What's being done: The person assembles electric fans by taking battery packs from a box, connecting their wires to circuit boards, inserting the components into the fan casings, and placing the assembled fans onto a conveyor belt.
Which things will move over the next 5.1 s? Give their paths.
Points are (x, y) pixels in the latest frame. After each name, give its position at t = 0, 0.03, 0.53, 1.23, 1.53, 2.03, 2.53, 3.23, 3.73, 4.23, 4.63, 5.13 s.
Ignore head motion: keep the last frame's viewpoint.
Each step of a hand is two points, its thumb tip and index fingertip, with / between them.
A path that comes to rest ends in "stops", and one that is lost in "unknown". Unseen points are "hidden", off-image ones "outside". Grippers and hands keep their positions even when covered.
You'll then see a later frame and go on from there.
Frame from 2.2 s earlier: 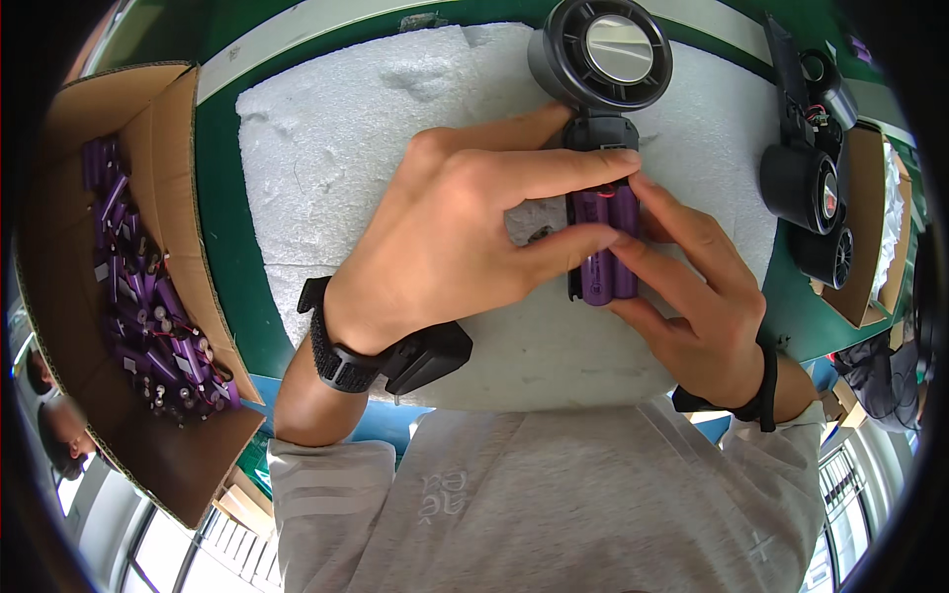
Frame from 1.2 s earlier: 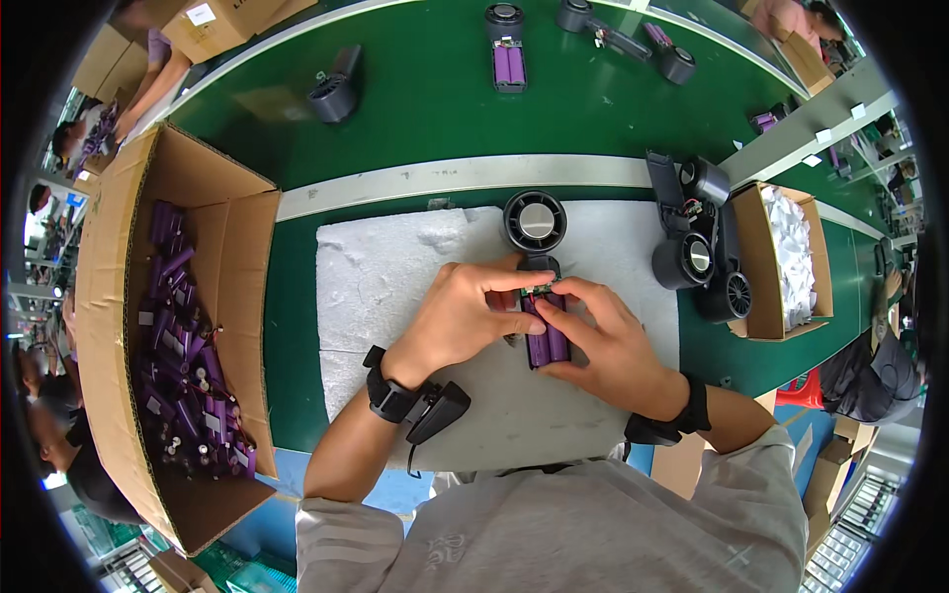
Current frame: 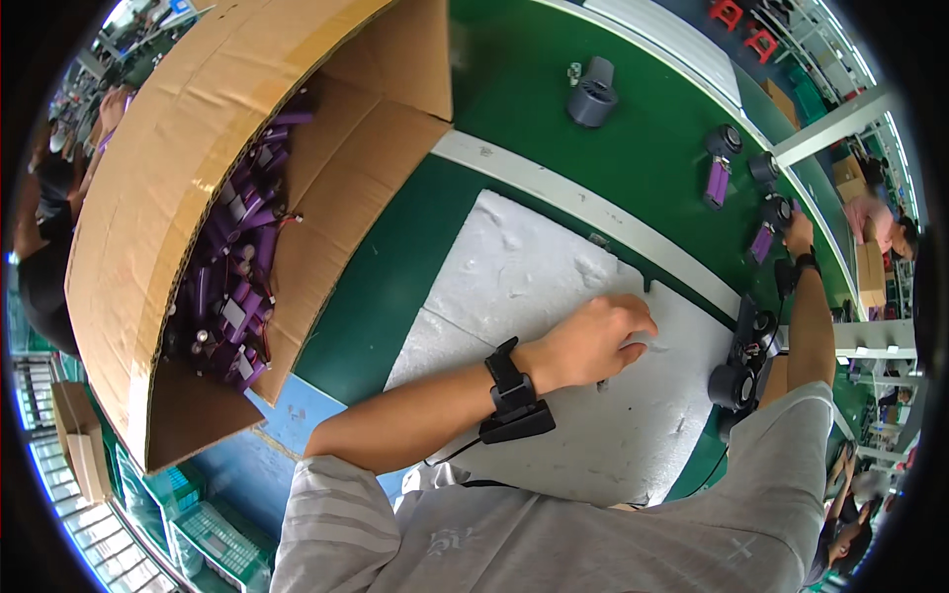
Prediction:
black handheld fan casing: (765, 172) (765, 172) (804, 172) (633, 347) (633, 347) (645, 344) (662, 339) (657, 350) stops
purple battery pack: hidden hidden hidden hidden (512, 180) (666, 426) (664, 424) (656, 417) (660, 416) (668, 432) (682, 409) (655, 418)
left hand: (635, 347)/(648, 331) (637, 348)/(651, 332) (616, 260)/(622, 236) (281, 113)/(277, 97) (500, 210)/(547, 159) (611, 382)/(630, 343) (615, 373)/(642, 340) (598, 369)/(629, 367) (618, 375)/(641, 371) (612, 375)/(633, 372) (617, 380)/(636, 379) (624, 377)/(639, 372)
right hand: (784, 222)/(784, 215) (791, 221)/(791, 216) (831, 167)/(839, 159) (623, 398)/(637, 395) (691, 374)/(671, 353) (695, 360)/(681, 346) (650, 384)/(668, 363) (635, 387)/(640, 376) (642, 384)/(648, 375) (668, 391)/(678, 382) (696, 384)/(694, 375) (646, 404)/(651, 383)

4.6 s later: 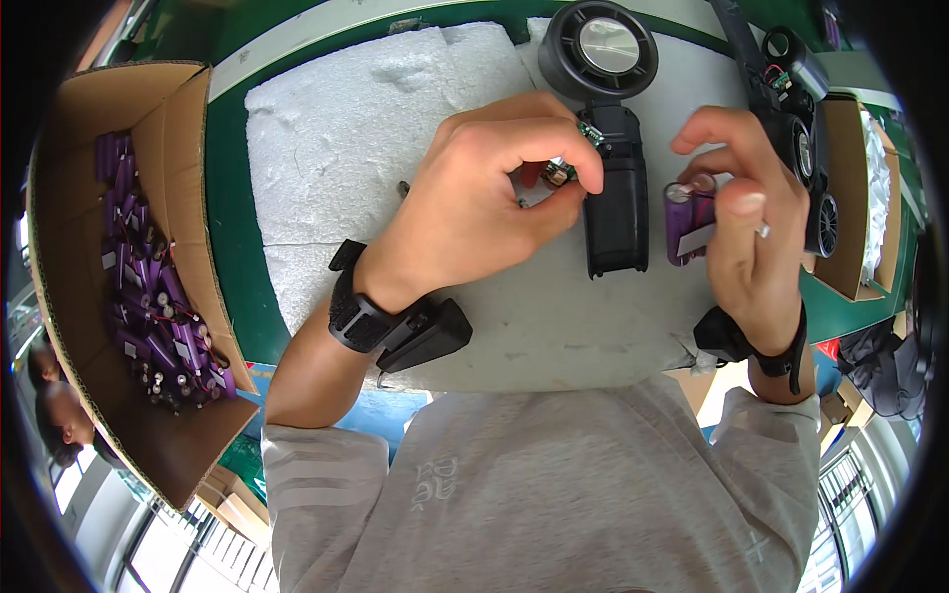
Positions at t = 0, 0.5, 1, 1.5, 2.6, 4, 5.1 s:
black handheld fan casing: (609, 126) (596, 131) (604, 130) (599, 132) (611, 133) (608, 126) (620, 145)
purple battery pack: (690, 222) (656, 242) (638, 240) (660, 243) (682, 206) (674, 189) (690, 195)
left hand: (563, 195)/(586, 185) (570, 189)/(583, 173) (616, 229)/(602, 191) (606, 179)/(597, 173) (573, 199)/(598, 131) (572, 177)/(606, 133) (582, 183)/(605, 144)
right hand: (696, 168)/(697, 148) (634, 219)/(625, 181) (629, 169)/(628, 162) (640, 180)/(633, 175) (616, 193)/(626, 182) (615, 173)/(633, 130) (623, 177)/(629, 131)

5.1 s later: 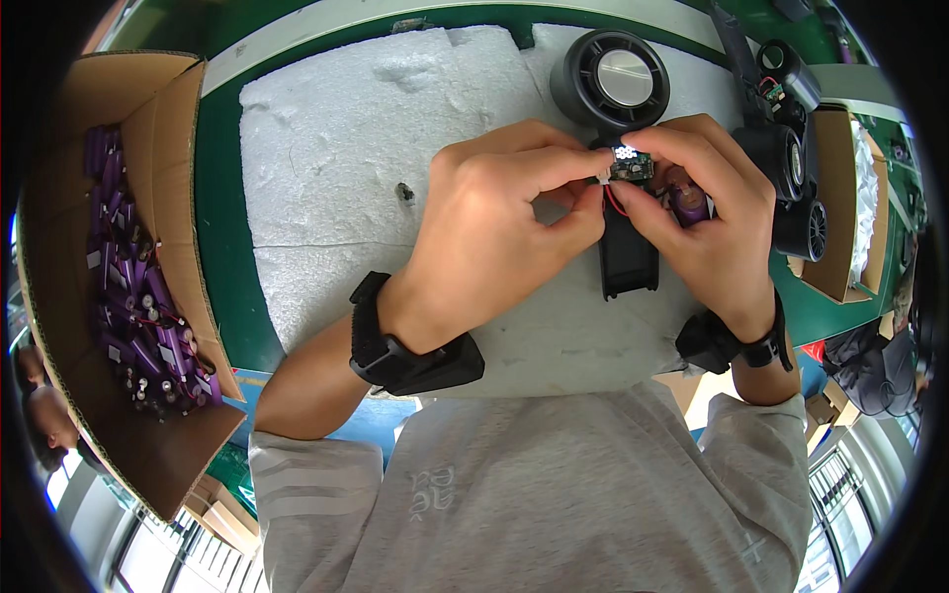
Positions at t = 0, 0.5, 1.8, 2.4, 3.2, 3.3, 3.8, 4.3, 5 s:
black handheld fan casing: (623, 151) (623, 149) (616, 150) (563, 108) stops
purple battery pack: (688, 202) (684, 198) (685, 192) (636, 199) (636, 199) (636, 199) (636, 199) (636, 199) (629, 186)
black handheld fan casing: hidden hidden hidden hidden (806, 9) hidden (742, 15) (713, 91) (713, 91)
left hand: (582, 188)/(607, 150) (571, 186)/(598, 159) (575, 184)/(625, 170) (526, 153)/(570, 117) unknown
right hand: (622, 183)/(631, 138) (625, 183)/(631, 135) (629, 195)/(632, 147) (796, 28)/outside (800, 1)/(807, 5) unknown

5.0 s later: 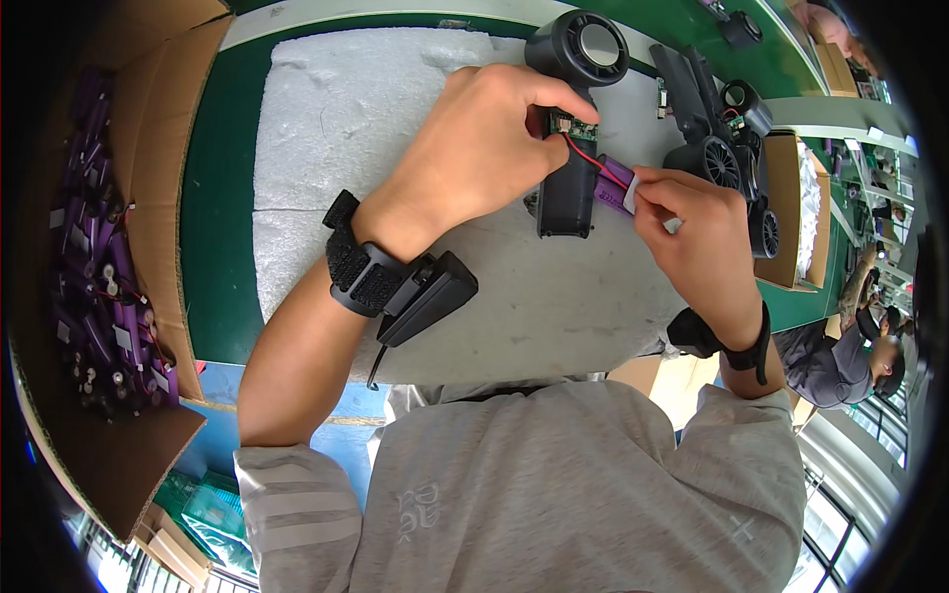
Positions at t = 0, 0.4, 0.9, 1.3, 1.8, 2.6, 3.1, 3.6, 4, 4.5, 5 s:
purple battery pack: (620, 187) (619, 186) (620, 186) (622, 189) (620, 184) (620, 185) (625, 190) (626, 186) (637, 233) (645, 254) (588, 227)
left hand: (542, 138)/(577, 115) (556, 139)/(588, 118) (552, 137)/(586, 112) (554, 137)/(588, 112) (557, 133)/(590, 110) (560, 135)/(589, 114) (552, 135)/(586, 109) (543, 142)/(576, 115) (543, 144)/(574, 118) (548, 164)/(585, 130) (540, 164)/(583, 136)
right hand: (637, 203)/(642, 190) (639, 202)/(640, 188) (639, 200)/(645, 187) (644, 200)/(644, 186) (645, 202)/(647, 193) (643, 203)/(648, 193) (706, 190)/(698, 177) (627, 195)/(614, 127) (638, 258)/(609, 170) (646, 316)/(626, 176) (594, 275)/(590, 182)

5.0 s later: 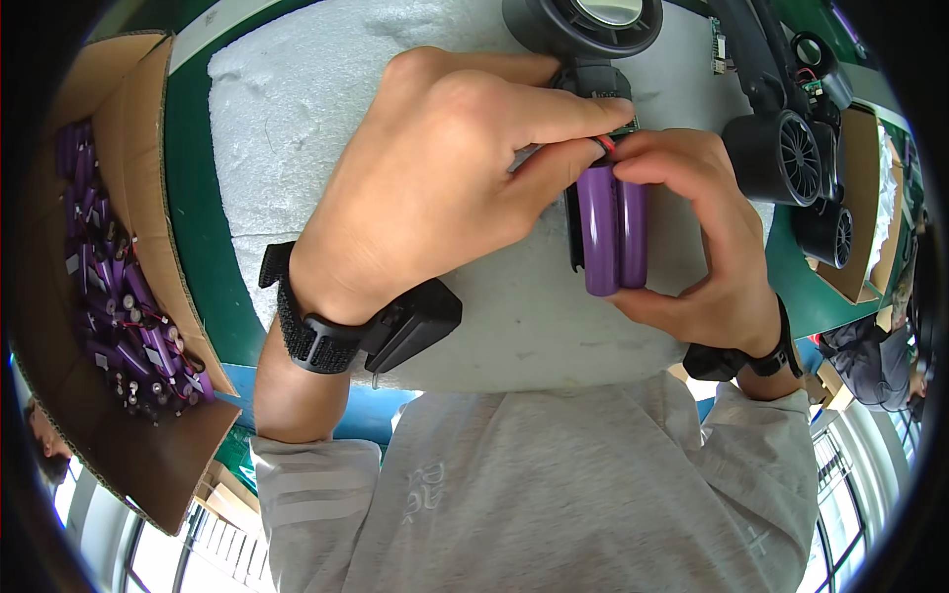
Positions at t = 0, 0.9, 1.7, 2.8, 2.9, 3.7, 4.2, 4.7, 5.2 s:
black handheld fan casing: (596, 101) (605, 94) (615, 90) (591, 89) (594, 87) hidden hidden hidden hidden
purple battery pack: (612, 227) (617, 208) (623, 197) (595, 170) (598, 168) outside stops
left hand: (548, 141)/(605, 103) (571, 143)/(637, 108) (574, 186)/(617, 114) (586, 173)/(612, 107) (587, 177)/(614, 110) (516, 22)/outside (518, 38)/(525, 8) (525, 60)/(530, 45) (533, 55)/(548, 34)
right hand: (624, 276)/(615, 170) (624, 267)/(607, 177) (609, 256)/(628, 156) (592, 159)/(609, 140) (600, 155)/(613, 140) (623, 41)/outside unknown

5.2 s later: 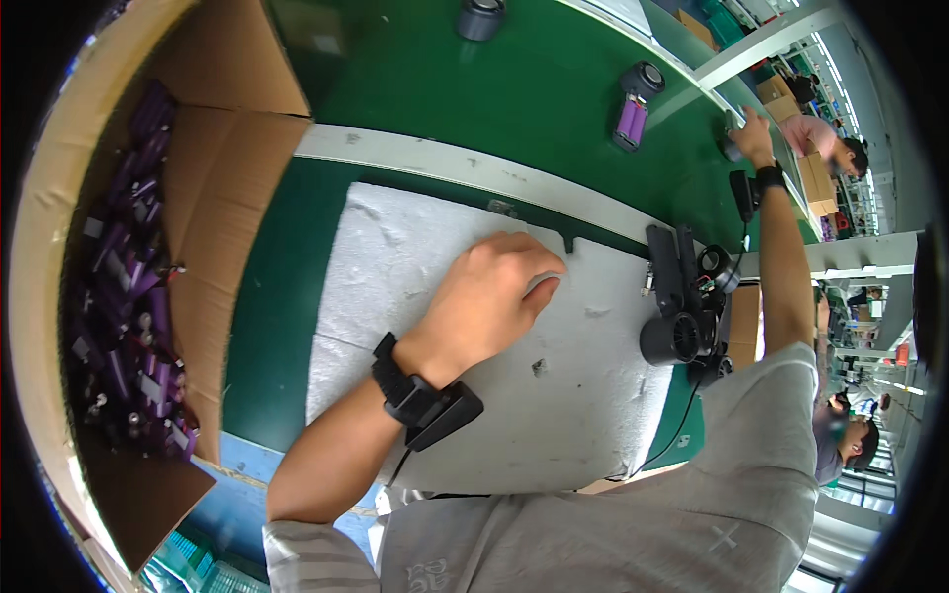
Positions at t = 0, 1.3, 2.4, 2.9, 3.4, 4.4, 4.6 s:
black handheld fan casing: (735, 139) (558, 344) (572, 321) (576, 310) (589, 308) (593, 323) (594, 326)
purple battery pack: hidden hidden (203, 253) (633, 312) (643, 326) (611, 364) (607, 369)
left hand: (538, 281)/(549, 270) (166, 225)/(138, 201) (217, 239)/(189, 203) (562, 366)/(597, 318) (589, 337)/(577, 268) (543, 344)/(567, 323) (540, 341)/(569, 326)
right hand: (723, 126)/(736, 101) (606, 315)/(589, 285) (604, 337)/(617, 310) (655, 301)/(612, 303) (627, 311)/(620, 306) (576, 349)/(596, 340) (579, 352)/(593, 343)

